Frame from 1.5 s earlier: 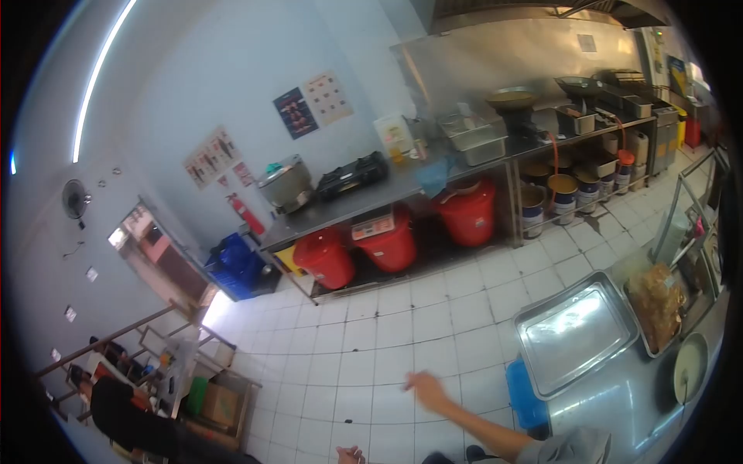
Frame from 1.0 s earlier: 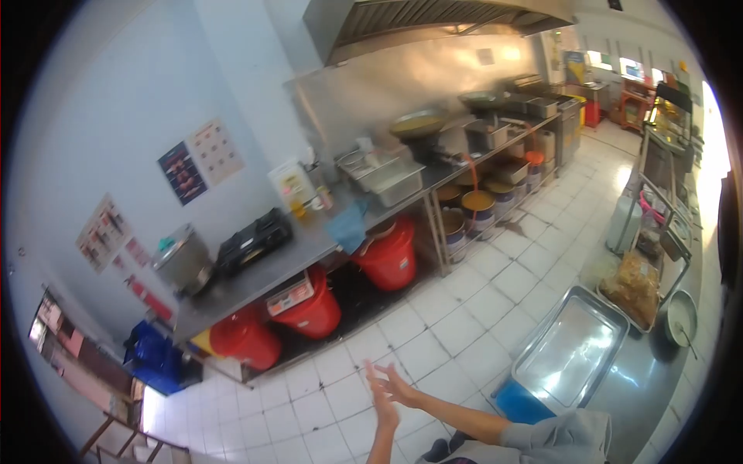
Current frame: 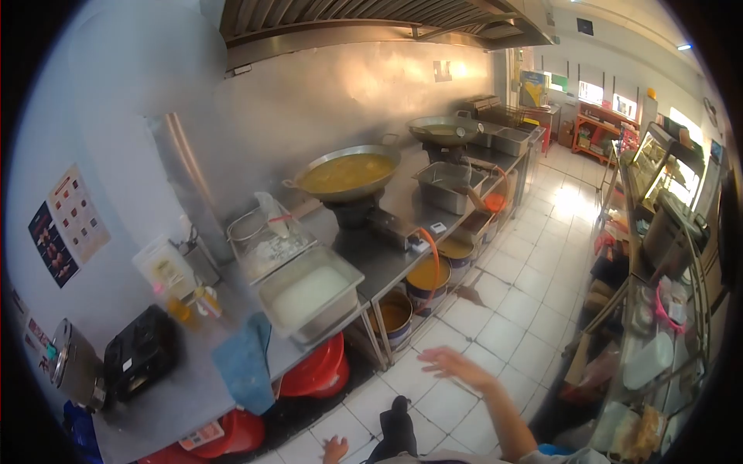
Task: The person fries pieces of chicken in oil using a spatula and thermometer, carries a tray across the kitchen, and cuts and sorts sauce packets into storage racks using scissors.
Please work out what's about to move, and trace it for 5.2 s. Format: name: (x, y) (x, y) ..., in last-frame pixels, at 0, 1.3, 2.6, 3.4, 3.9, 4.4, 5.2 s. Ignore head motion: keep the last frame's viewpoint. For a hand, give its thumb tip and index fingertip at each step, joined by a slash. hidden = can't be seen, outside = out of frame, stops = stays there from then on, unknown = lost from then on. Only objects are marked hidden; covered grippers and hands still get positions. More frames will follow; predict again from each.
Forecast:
slotted metal spatula with wooden handle: hidden (449, 192) (379, 157) (355, 166) (366, 164) (361, 164) (353, 166)
left hand: (347, 434)/(337, 431) (419, 245)/(416, 253) (416, 248)/(415, 259) (404, 254)/(405, 271) (400, 255)/(401, 272) (399, 256)/(400, 272) (399, 261)/(401, 278)
right hand: (442, 352)/(427, 349) (455, 196)/(454, 192) (389, 156)/(390, 153) (356, 163)/(361, 162) (365, 159)/(368, 157) (368, 158)/(367, 156) (358, 163)/(354, 161)

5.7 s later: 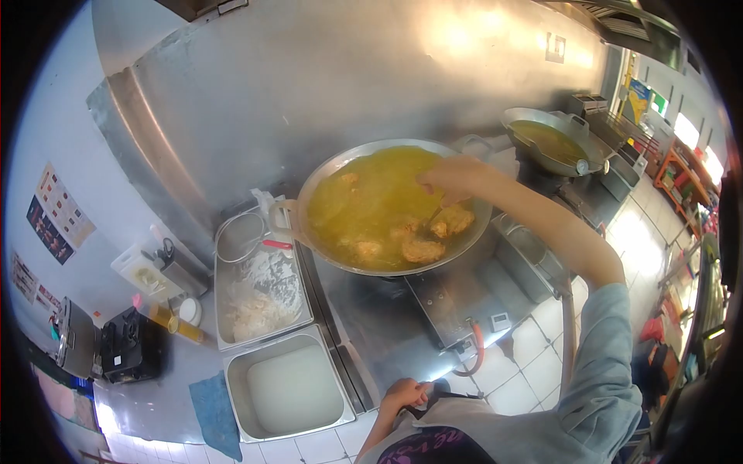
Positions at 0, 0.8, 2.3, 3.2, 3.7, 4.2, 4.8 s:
slotted metal spatula with wooden handle: (435, 215) (524, 178) (551, 260) stops
dial probe thermometer: (582, 167) (582, 167) (592, 161) (605, 221) (584, 224) (490, 254) (447, 256)
left hand: (431, 380)/(423, 396) (449, 374)/(444, 383) (432, 404)/(435, 406) (395, 391)/(398, 395) (393, 399)/(396, 405) (389, 372)/(392, 374) (379, 361)/(379, 359)
right hand: (448, 207)/(436, 191) (552, 194)/(553, 178) (587, 164)/(588, 151) (607, 229)/(611, 188) (584, 242)/(578, 190) (485, 266)/(488, 235) (449, 271)/(454, 241)

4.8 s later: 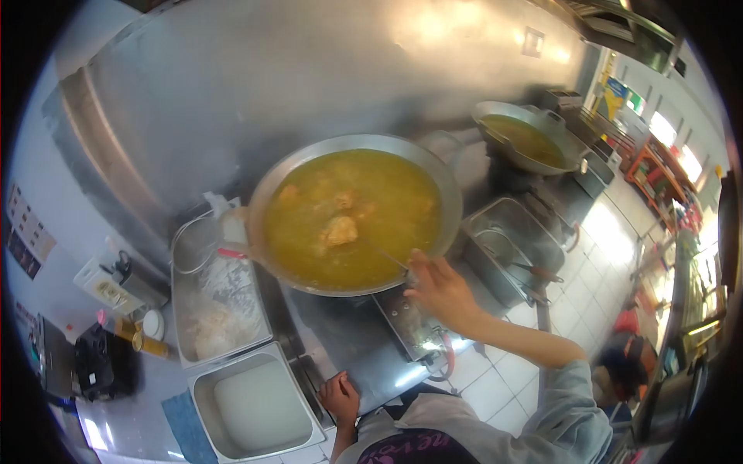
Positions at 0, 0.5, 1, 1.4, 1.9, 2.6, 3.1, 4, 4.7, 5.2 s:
slotted metal spatula with wooden handle: (526, 268) (525, 265) (538, 216) (430, 183) (367, 236) (338, 235) (301, 207) (422, 191) (389, 201) (361, 177)
left hand: (345, 376)/(345, 373) (382, 368)/(385, 370) (435, 364)/(428, 378) (418, 371)/(409, 381) (358, 404)/(333, 383) (350, 396)/(331, 380) (350, 396)/(331, 381) (343, 390)/(331, 380) stops
right hand: (414, 289)/(419, 258) (534, 268)/(535, 252) (564, 229)/(561, 220) (490, 164)/(483, 154) (391, 224)/(378, 218) (388, 227)/(370, 218) (355, 200)/(340, 189) (475, 165)/(473, 159) (415, 202)/(409, 189) (386, 178)/(386, 168)

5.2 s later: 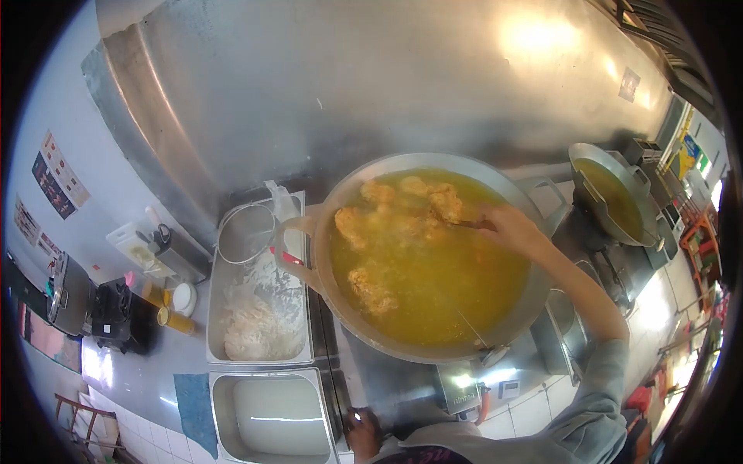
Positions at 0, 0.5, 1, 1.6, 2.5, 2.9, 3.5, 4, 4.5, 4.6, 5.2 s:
slotted metal spatula with wooden handle: (460, 223) (455, 238) (455, 250) (471, 256) (530, 265) (479, 234) (448, 227) (456, 248) (497, 264) (516, 253) (559, 294)
left hand: (369, 418)/(362, 410) (368, 414)/(358, 406) (365, 417)/(359, 408) (369, 416)/(361, 408) (372, 424)/(361, 409) (371, 418)/(363, 409) (366, 415)/(359, 408) (367, 419)/(360, 409) (371, 421)/(359, 410) (376, 421)/(361, 410) (463, 420)/(456, 421)
right hand: (485, 227)/(488, 216) (478, 243)/(479, 228) (484, 256)/(488, 239) (507, 260)/(513, 247) (550, 262)/(553, 251) (496, 238)/(501, 229) (469, 231)/(473, 221) (483, 253)/(483, 236) (535, 265)/(535, 247) (555, 251)/(557, 234) (604, 293)/(610, 280)

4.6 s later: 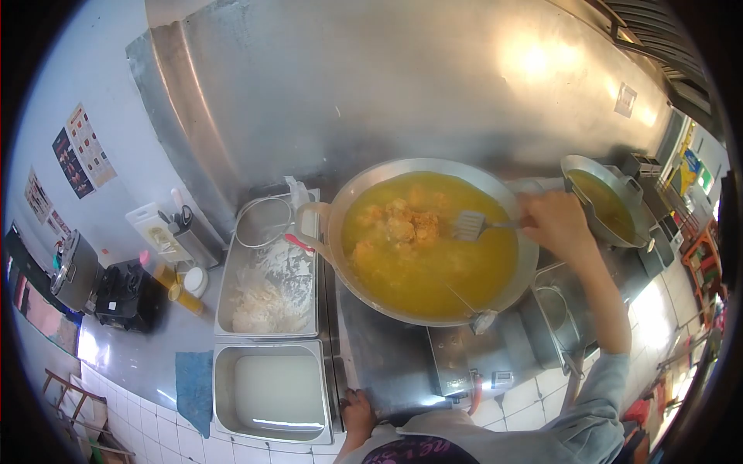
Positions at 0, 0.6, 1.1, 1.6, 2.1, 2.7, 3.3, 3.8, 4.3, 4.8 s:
slotted metal spatula with wooden handle: (496, 225) (533, 255) (532, 260) (539, 259) (557, 265) stops
dial probe thermometer: (483, 320) (483, 320) (483, 320) (483, 320) (484, 320) (500, 357) (509, 442) (528, 411) (498, 342) (476, 322)
left hand: (371, 404)/(358, 392) (457, 406)/(449, 408) (463, 401)/(446, 404) (461, 404)/(446, 403) (489, 320)/(490, 306) (503, 356)/(509, 341) (508, 442)/(524, 417) (527, 410)/(537, 383) (501, 338)/(503, 323) (481, 317)/(480, 305)
right hand: (529, 223)/(530, 209) (573, 254)/(578, 242) (576, 268)/(582, 256) (572, 268)/(577, 256) (584, 275)/(588, 264) (588, 274)/(595, 267) (588, 275)/(594, 267) stops

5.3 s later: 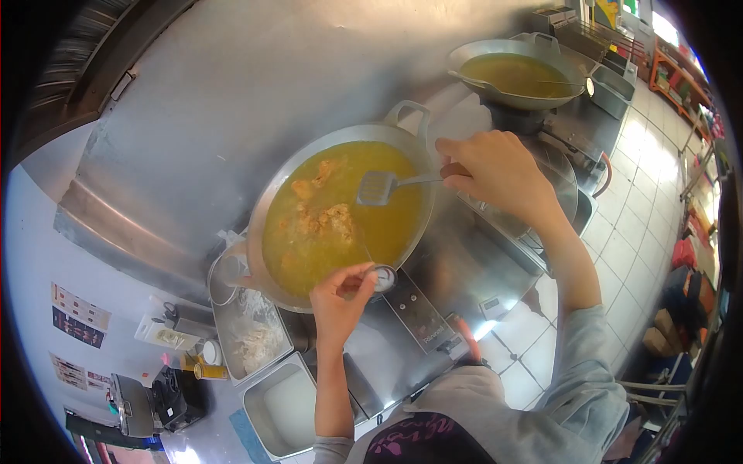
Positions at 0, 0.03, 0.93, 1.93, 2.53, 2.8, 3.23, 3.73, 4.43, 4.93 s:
slotted metal spatula with wooden handle: (413, 180) (413, 179) (410, 181) (408, 182) (403, 185) (412, 196) (402, 193) (371, 191) (394, 191) (400, 213)
left hand: (371, 274)/(367, 263) (372, 276)/(368, 264) (380, 285)/(376, 273) (345, 298)/(339, 288) (453, 360)/(453, 362) (457, 353)/(451, 360) (455, 350)/(445, 358) (455, 348)/(444, 358) (453, 349)/(442, 354) (447, 344)/(443, 350)
right hand: (457, 172)/(458, 159) (456, 172)/(459, 158) (454, 176)/(456, 160) (443, 170)/(441, 156) (448, 177)/(451, 162) (457, 190)/(462, 175) (454, 189)/(459, 174) (428, 190)/(429, 171) (443, 200)/(450, 181) (454, 216)/(460, 192)

